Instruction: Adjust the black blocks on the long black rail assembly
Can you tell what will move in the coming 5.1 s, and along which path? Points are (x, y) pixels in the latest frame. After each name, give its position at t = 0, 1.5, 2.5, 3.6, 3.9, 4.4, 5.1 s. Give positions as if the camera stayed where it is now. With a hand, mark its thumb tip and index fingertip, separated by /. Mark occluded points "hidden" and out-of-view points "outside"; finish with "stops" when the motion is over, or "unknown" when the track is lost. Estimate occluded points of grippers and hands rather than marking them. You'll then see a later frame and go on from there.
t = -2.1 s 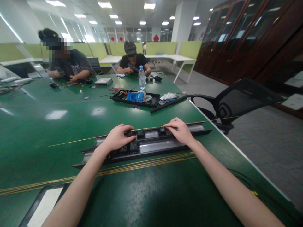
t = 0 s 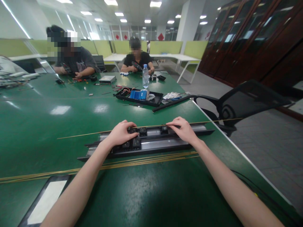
right hand: (170, 125)/(166, 125) (172, 125)/(169, 125) (178, 125)/(176, 125) (182, 124)/(180, 125) (183, 124)/(181, 125) (184, 124)/(182, 125) (186, 124)/(185, 124)

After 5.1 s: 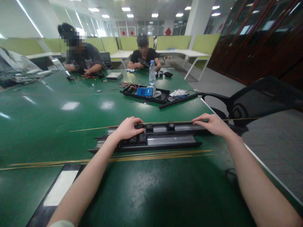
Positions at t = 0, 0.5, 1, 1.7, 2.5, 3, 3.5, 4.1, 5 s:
right hand: (194, 122)/(193, 122) (195, 122)/(193, 122) (196, 123)/(194, 123) (193, 117)/(190, 111) (177, 123)/(169, 122) (176, 123)/(170, 122) (176, 122)/(169, 120) (177, 123)/(171, 123) (176, 123)/(170, 123)

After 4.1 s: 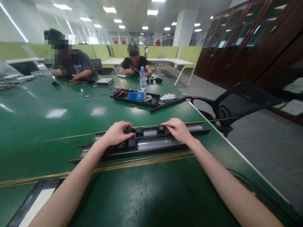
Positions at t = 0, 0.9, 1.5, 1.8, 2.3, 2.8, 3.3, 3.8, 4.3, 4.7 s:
right hand: (166, 126)/(161, 126) (165, 126)/(160, 126) (165, 126)/(160, 126) (165, 125)/(160, 126) (166, 125)/(161, 126) (168, 125)/(164, 125) (169, 125)/(164, 125) (170, 125)/(166, 125) (171, 125)/(167, 125) (172, 125)/(169, 126)

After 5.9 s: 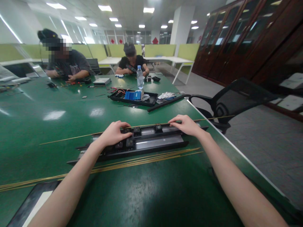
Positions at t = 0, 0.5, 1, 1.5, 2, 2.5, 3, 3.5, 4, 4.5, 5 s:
right hand: (171, 123)/(169, 124) (173, 123)/(171, 124) (174, 123)/(172, 124) (176, 122)/(173, 124) (177, 122)/(174, 124) (178, 122)/(176, 124) (180, 122)/(177, 124) (181, 122)/(179, 124) (183, 122)/(181, 124) (184, 122)/(182, 124) (185, 122)/(184, 124)

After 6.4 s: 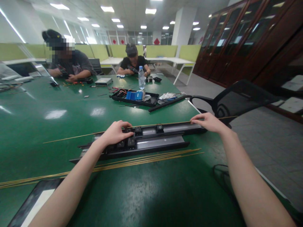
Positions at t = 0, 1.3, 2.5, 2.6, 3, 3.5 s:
right hand: (192, 121)/(191, 123) (166, 124)/(161, 125) stops

